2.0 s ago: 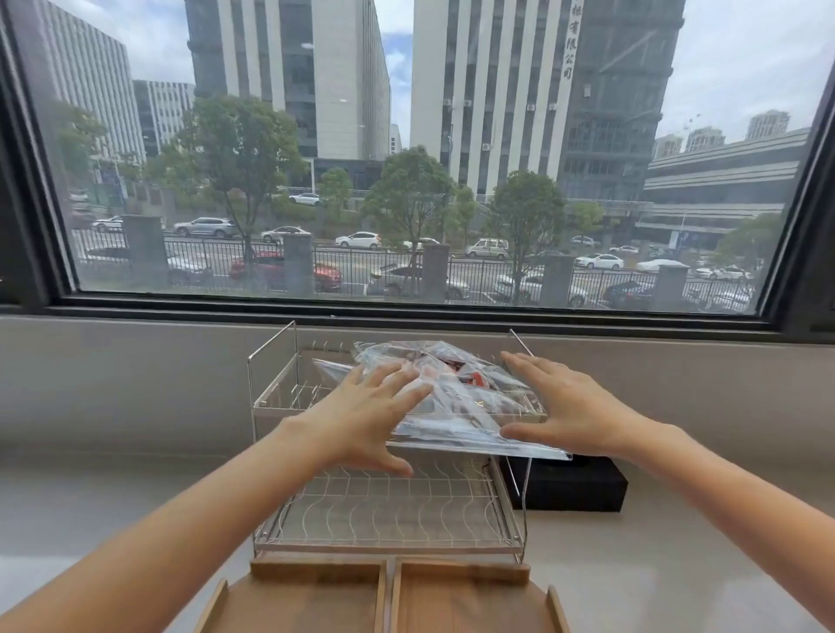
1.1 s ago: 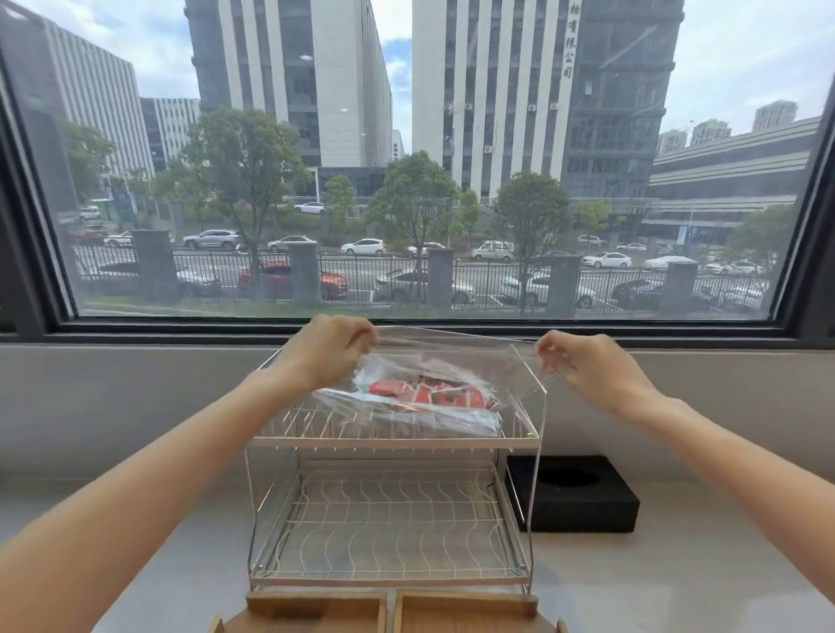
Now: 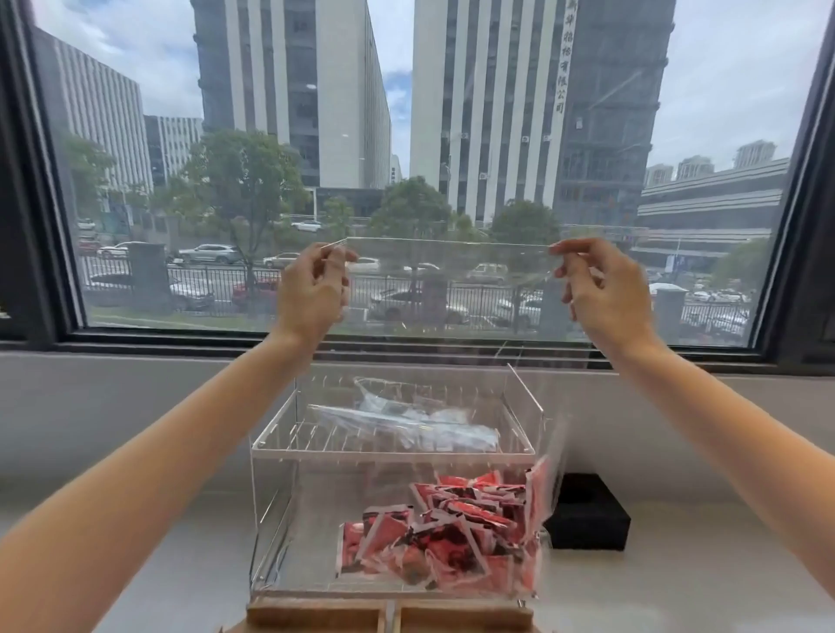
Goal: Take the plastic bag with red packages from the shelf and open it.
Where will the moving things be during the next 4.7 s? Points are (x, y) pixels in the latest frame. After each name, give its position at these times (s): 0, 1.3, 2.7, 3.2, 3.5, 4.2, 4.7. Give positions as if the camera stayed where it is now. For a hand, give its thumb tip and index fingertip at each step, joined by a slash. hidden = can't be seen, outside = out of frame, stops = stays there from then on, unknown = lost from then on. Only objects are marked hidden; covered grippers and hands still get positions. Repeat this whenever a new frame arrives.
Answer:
clear plastic bag: (441, 418) outside outside outside outside outside outside
bunch of red packets: (441, 532) outside outside outside outside outside outside
left hand: (338, 244)/(357, 256) (378, 591)/(389, 567) outside outside (383, 630)/outside (385, 632)/(395, 626) (399, 618)/(405, 617)
right hand: (570, 249)/(549, 244) (414, 546)/(403, 543) outside outside outside/(380, 624) (416, 577)/(412, 587) (398, 604)/(405, 593)

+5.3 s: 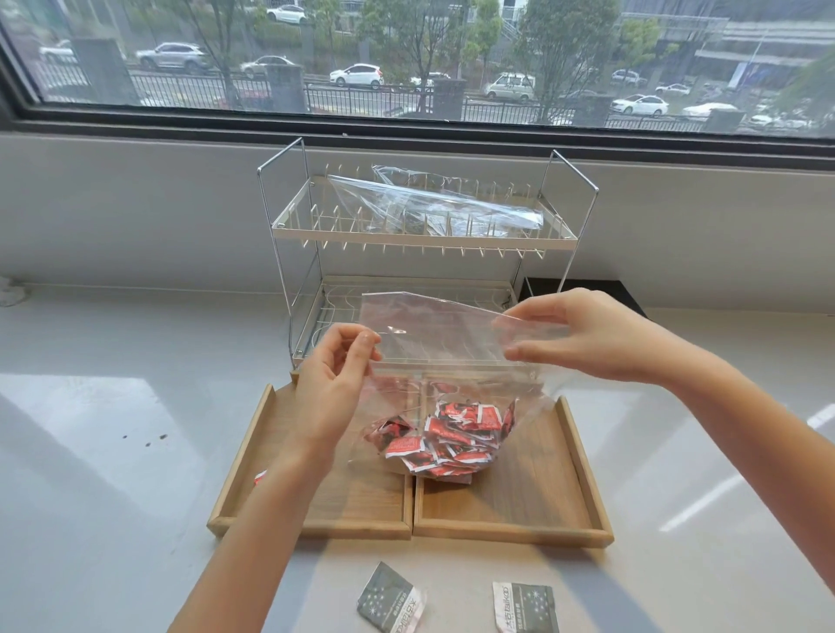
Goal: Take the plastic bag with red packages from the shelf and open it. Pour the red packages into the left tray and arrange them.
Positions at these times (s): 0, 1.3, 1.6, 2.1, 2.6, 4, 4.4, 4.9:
clear plastic bag: (450, 388) (489, 383) (483, 380) (519, 369) (519, 390) (477, 310) (444, 305) (500, 354)
bunch of red packets: (446, 441) (536, 442) (535, 439) (540, 440) (536, 462) (523, 390) (475, 393) (572, 410)
left hand: (370, 333)/(380, 343) (550, 335)/(560, 333) (548, 338)/(561, 339) (530, 296)/(546, 302) (543, 314)/(549, 317) (420, 190)/(432, 193) (412, 181)/(425, 185) (292, 282)/(300, 288)
right hand: (506, 349)/(493, 323) (565, 340)/(547, 313) (549, 337)/(552, 331) (572, 284)/(575, 293) (557, 314)/(556, 318) (544, 421)/(530, 399) (491, 421)/(482, 419) (608, 306)/(616, 323)

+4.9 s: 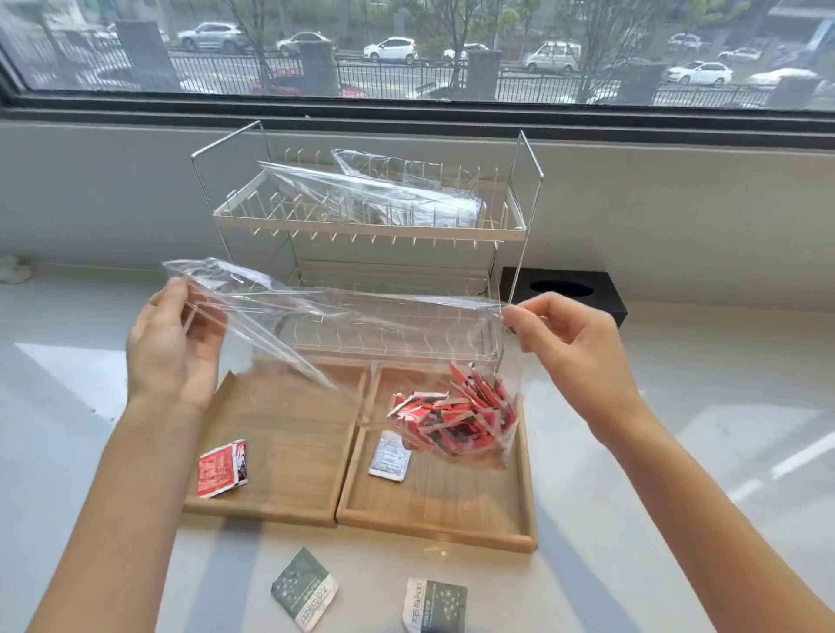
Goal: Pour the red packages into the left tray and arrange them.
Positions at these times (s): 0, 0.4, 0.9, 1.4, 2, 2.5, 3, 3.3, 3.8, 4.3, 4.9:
clear plastic bag: (385, 355) (379, 385) (379, 415) (375, 414) (381, 422) (385, 397) (359, 422) (316, 421) (305, 431) (306, 446) (314, 458)
bunch of red packets: (454, 418) (434, 440) (428, 451) (428, 454) (423, 459) (427, 451) (383, 461) (326, 459) (313, 459) (307, 472) (316, 484)
left hand: (182, 275)/(181, 282) (197, 310)/(189, 316) (455, 382)/(449, 371) (447, 382)/(444, 379) (438, 398)/(433, 375) (241, 319)/(230, 284) (263, 295)/(285, 289) (243, 282)/(286, 280) (241, 307)/(257, 309) (263, 297)/(253, 331) (262, 307)/(263, 322)
right hand: (500, 309)/(502, 328) (496, 340)/(484, 368) (479, 354)/(460, 378) (466, 392)/(452, 386) (497, 385)/(478, 394) (507, 354)/(483, 382) (414, 338)/(398, 344) (286, 330)/(281, 307) (295, 325)/(289, 335) (256, 357)/(296, 326) (314, 354)/(314, 358)

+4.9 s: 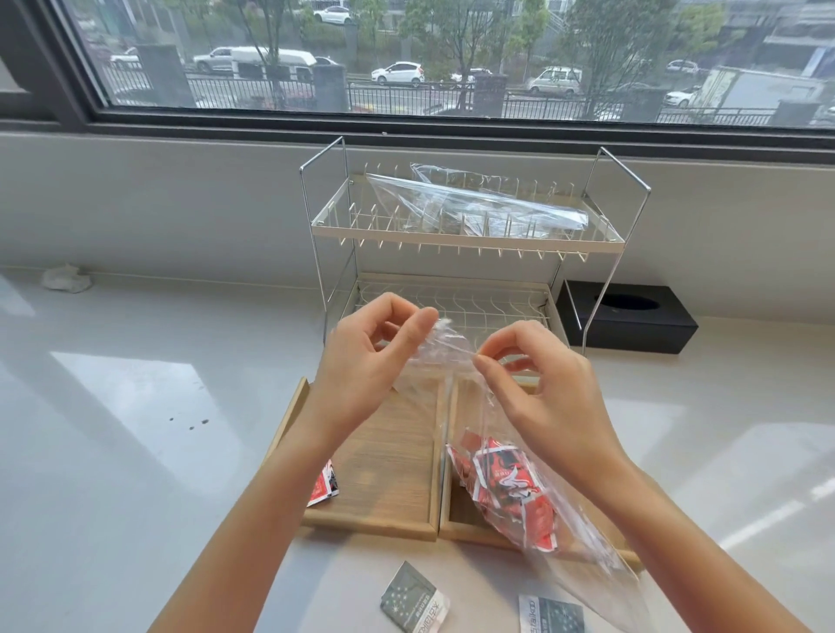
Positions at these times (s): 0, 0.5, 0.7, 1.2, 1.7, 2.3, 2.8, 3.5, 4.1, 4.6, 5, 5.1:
clear plastic bag: (496, 463) (493, 475) (489, 473) (490, 403) (486, 392) (443, 364) (462, 354) (458, 368) (444, 366) (474, 333) (478, 331) (476, 326)
bunch of red packets: (504, 489) (499, 508) (496, 510) (498, 462) (491, 455) (456, 446) (471, 453) (471, 445) (463, 442) (480, 418) (475, 414) (472, 414)
left hand: (446, 310)/(436, 326) (424, 298)/(421, 314) (424, 280)/(421, 293) (463, 225)/(442, 204) (442, 278)/(477, 278) (398, 229)/(437, 219) (446, 292)/(420, 265) (429, 288)/(425, 299) (407, 295)/(403, 310) (386, 295)/(387, 304) (392, 328)/(390, 271) (382, 364)/(384, 291)
right hand: (472, 359)/(475, 363) (443, 384)/(446, 382) (430, 381)/(425, 378) (469, 251)/(463, 259) (527, 201)/(523, 213) (537, 205)/(530, 216) (516, 199)/(513, 212) (569, 258)/(581, 232) (553, 246)/(549, 248) (640, 178)/(606, 197) (496, 449)/(511, 399) (489, 449)/(503, 404)

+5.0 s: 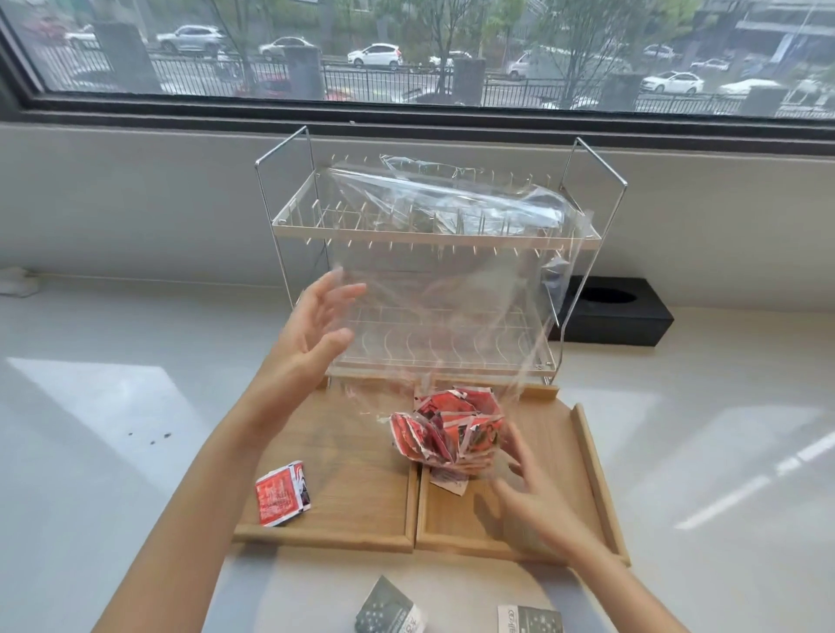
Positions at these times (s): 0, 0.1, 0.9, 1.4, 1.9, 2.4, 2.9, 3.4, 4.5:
clear plastic bag: (450, 339) (449, 332) (470, 378) (459, 454) (397, 487) (363, 477) (334, 434) (322, 401) (307, 367)
bunch of red packets: (447, 428) (446, 427) (486, 461) (474, 504) (421, 504) (392, 441) (371, 404) (349, 417) (346, 409)
left hand: (355, 341)/(353, 279) (348, 378)/(348, 298) (405, 442)/(395, 449) (423, 506)/(424, 501) (332, 526)/(330, 527) (293, 485)/(294, 481) (257, 427)/(265, 435) (196, 376)/(194, 357) (119, 300)/(140, 303)
right hand: (471, 461)/(487, 406) (464, 459)/(479, 411) (543, 466)/(527, 448) (518, 512)/(526, 497) (466, 474)/(470, 475) (433, 415)/(433, 427) (415, 365)/(412, 382) (445, 316)/(423, 313) (461, 274)/(449, 272)

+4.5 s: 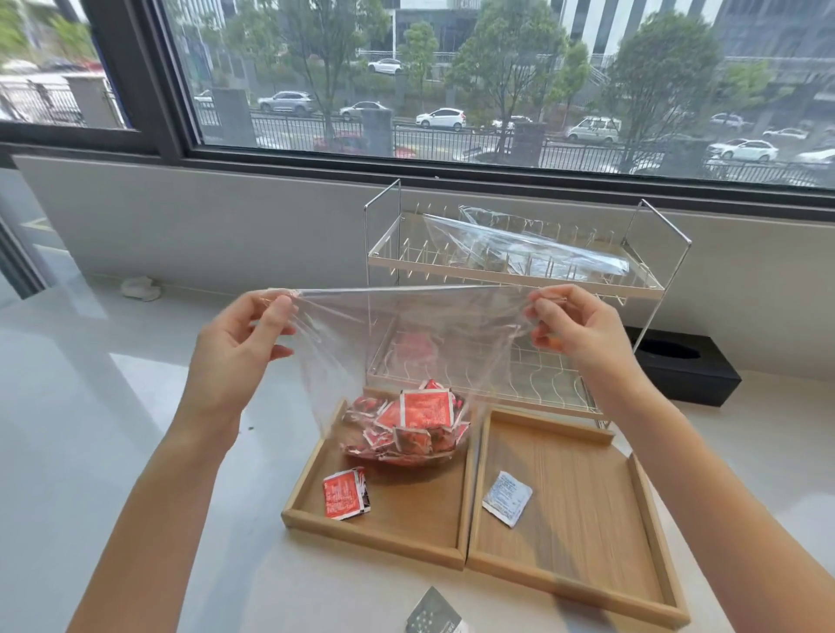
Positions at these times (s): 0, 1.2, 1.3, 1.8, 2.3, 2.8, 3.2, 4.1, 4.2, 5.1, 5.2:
clear plastic bag: (407, 365) (484, 288) (499, 303) (519, 452) (508, 495) (509, 482) (557, 502) (826, 422) (824, 428) (736, 457) (738, 457)
bunch of red packets: (407, 426) (413, 462) stops
left hand: (286, 297)/(302, 299) (332, 207)/(352, 217) (333, 249)/(382, 278) (416, 479)/(415, 440) (414, 465)/(412, 455) (426, 436)/(417, 407) (461, 439)/(474, 428) (702, 398)/(705, 395) (709, 423)/(711, 420) (722, 503)/(687, 479) (721, 505)/(686, 481)
right hand: (537, 304)/(528, 301) (668, 202)/(654, 204) (716, 232)/(685, 251) (615, 510)/(615, 513) (607, 504)/(612, 490) (590, 466)/(595, 433) (660, 461)/(656, 448) outside outside (752, 505)/(755, 476) (751, 508)/(751, 481)

